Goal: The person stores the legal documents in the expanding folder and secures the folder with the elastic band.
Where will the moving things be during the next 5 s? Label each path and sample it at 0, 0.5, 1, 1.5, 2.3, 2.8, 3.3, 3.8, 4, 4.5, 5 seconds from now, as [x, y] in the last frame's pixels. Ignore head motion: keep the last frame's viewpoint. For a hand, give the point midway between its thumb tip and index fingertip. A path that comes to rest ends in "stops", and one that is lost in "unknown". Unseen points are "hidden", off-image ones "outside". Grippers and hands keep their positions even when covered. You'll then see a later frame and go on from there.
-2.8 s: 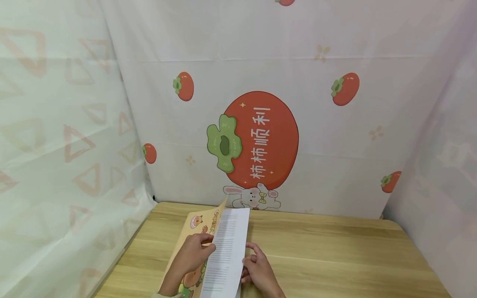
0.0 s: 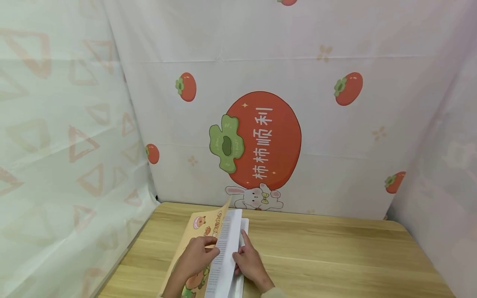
left hand: [219, 248] [219, 248] [218, 247] [218, 247] [218, 247] [219, 247] [219, 248] [222, 252] [224, 254] [228, 259] [228, 269]
right hand: [237, 244] [236, 244] [238, 239] [236, 241] [235, 243] [235, 248] [233, 249] [235, 251] [236, 252] [240, 256] [241, 259]

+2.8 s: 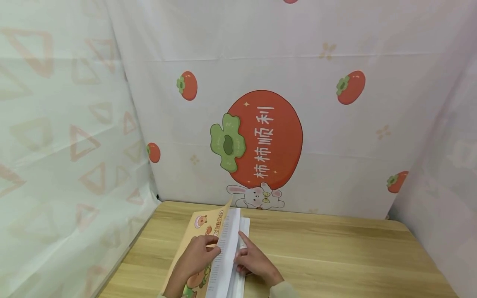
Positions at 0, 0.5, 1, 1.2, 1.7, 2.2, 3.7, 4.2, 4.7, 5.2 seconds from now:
left hand: [220, 247] [221, 247] [223, 251] [225, 253] [229, 258] [229, 268] [230, 270] [229, 273] [223, 265] [222, 266]
right hand: [236, 247] [234, 248] [236, 251] [237, 252] [242, 255] [243, 259] [257, 261] [263, 260] [263, 261] [263, 265]

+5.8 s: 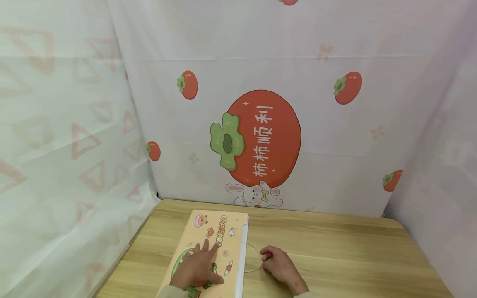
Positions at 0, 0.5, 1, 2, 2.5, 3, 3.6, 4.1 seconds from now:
right hand: [261, 261] [260, 266] [254, 272] [261, 272] [266, 269] [264, 267] [258, 263] [258, 254]

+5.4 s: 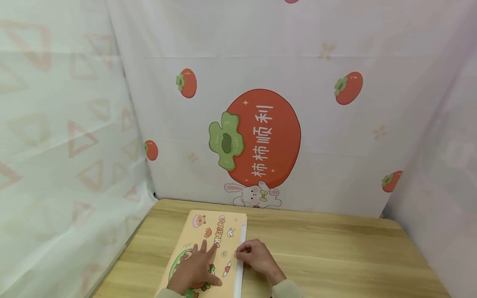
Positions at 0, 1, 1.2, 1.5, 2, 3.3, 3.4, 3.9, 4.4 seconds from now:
right hand: [237, 258] [229, 262] [229, 262] [228, 262] [226, 258] [221, 253] stops

